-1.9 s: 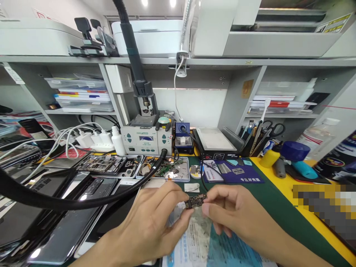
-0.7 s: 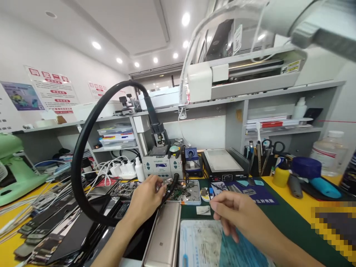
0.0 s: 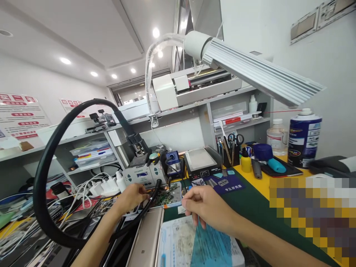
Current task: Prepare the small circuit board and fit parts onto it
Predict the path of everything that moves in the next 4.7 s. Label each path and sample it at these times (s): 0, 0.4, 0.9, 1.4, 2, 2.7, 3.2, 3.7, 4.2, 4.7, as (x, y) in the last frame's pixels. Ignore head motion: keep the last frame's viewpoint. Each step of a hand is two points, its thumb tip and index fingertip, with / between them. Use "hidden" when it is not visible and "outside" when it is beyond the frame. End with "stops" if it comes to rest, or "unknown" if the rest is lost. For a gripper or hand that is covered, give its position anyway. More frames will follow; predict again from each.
left hand: (149, 195)/(147, 193) (148, 192)/(145, 189) (140, 183)/(137, 180) (139, 188)/(137, 184) (142, 193)/(140, 190) (141, 194)/(139, 191) unknown
right hand: (181, 202)/(184, 209) (180, 203)/(183, 210) (177, 198)/(185, 211) (186, 180)/(200, 197) (188, 181)/(200, 200) (187, 182)/(199, 200) (187, 181)/(199, 201) (187, 182)/(199, 201) (187, 182)/(199, 201) (197, 171)/(210, 187)

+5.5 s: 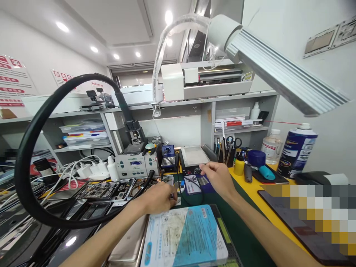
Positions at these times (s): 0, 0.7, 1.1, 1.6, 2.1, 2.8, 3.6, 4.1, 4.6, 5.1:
small dark circuit board with metal parts: hidden hidden hidden hidden (160, 181) (177, 195) (177, 196) (178, 197) (154, 184) hidden
left hand: (178, 202)/(174, 201) (174, 192)/(176, 194) (161, 176)/(158, 178) (163, 187)/(162, 182) (165, 173)/(164, 177) (174, 200)/(176, 192) (172, 201)/(178, 191) (174, 201)/(178, 194) (151, 183)/(153, 186) (160, 189)/(157, 192)
right hand: (200, 164)/(203, 177) (200, 163)/(204, 176) (197, 168)/(194, 171) (193, 171)/(194, 178) (191, 172)/(192, 179) (179, 200)/(186, 205) (178, 197)/(186, 206) (179, 195)/(187, 208) (181, 182)/(188, 200) (181, 184)/(188, 199)

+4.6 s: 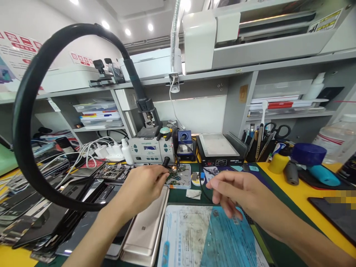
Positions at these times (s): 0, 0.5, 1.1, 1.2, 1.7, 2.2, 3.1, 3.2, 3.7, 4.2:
left hand: (167, 173)/(169, 176) (177, 179)/(172, 182) (176, 181)/(176, 175) (178, 181)/(177, 175) (177, 179)/(176, 173) (172, 176)/(171, 168) (217, 198)/(201, 201) (217, 201)/(202, 203) (208, 198)/(198, 198) (194, 196)/(201, 184)
right hand: (208, 180)/(216, 203) (207, 182)/(217, 202) (209, 178)/(217, 198) (209, 178)/(216, 196) (210, 180)/(214, 194) (208, 179)/(216, 198) (206, 187)/(207, 196) (206, 187)/(207, 199) (205, 193)/(202, 196) (210, 189)/(202, 189)

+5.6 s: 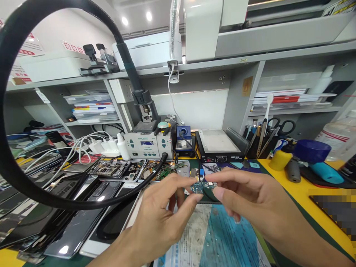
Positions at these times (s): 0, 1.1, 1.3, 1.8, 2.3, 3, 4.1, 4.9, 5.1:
small blue-green circuit board: (204, 187) (204, 190) stops
left hand: (196, 196)/(201, 184) (196, 201)/(201, 187) (194, 201)/(201, 188) (193, 202)/(201, 189) stops
right hand: (211, 186)/(201, 178) (213, 189)/(202, 180) (214, 192)/(203, 182) (214, 192)/(205, 186) stops

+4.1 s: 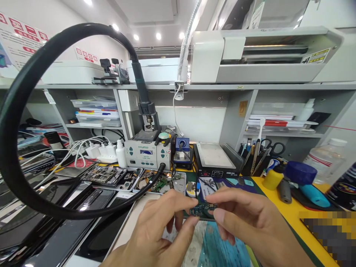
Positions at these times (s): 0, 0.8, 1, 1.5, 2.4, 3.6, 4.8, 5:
small blue-green circuit board: (202, 210) (203, 208) (203, 207) (201, 205) (200, 202) (198, 203) stops
left hand: (188, 218)/(198, 206) (188, 217)/(198, 203) (188, 216)/(198, 203) (188, 213)/(198, 213) (191, 195)/(192, 227) (192, 202)/(194, 199) (191, 200)/(193, 196) (190, 199)/(192, 196)
right hand: (210, 208)/(203, 202) (210, 208)/(204, 201) (211, 210)/(204, 200) (211, 200)/(200, 201) (209, 202)/(206, 214) (203, 206)/(197, 196) stops

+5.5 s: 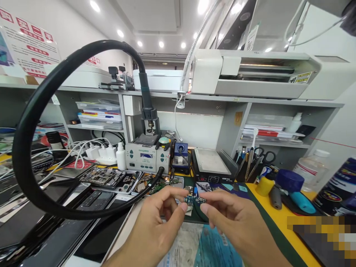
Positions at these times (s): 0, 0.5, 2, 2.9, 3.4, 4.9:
small blue-green circuit board: (194, 200) (194, 204) (166, 187) (165, 185) (191, 199) (192, 201)
left hand: (189, 203)/(190, 197) (192, 212)/(194, 202) (161, 189)/(160, 183) (162, 184)/(160, 181) (184, 201)/(188, 198) (181, 206)/(189, 198)
right hand: (201, 203)/(194, 196) (202, 205)/(194, 200) (212, 187)/(205, 188) (211, 189)/(205, 190) (199, 206)/(194, 193) (201, 205)/(195, 202)

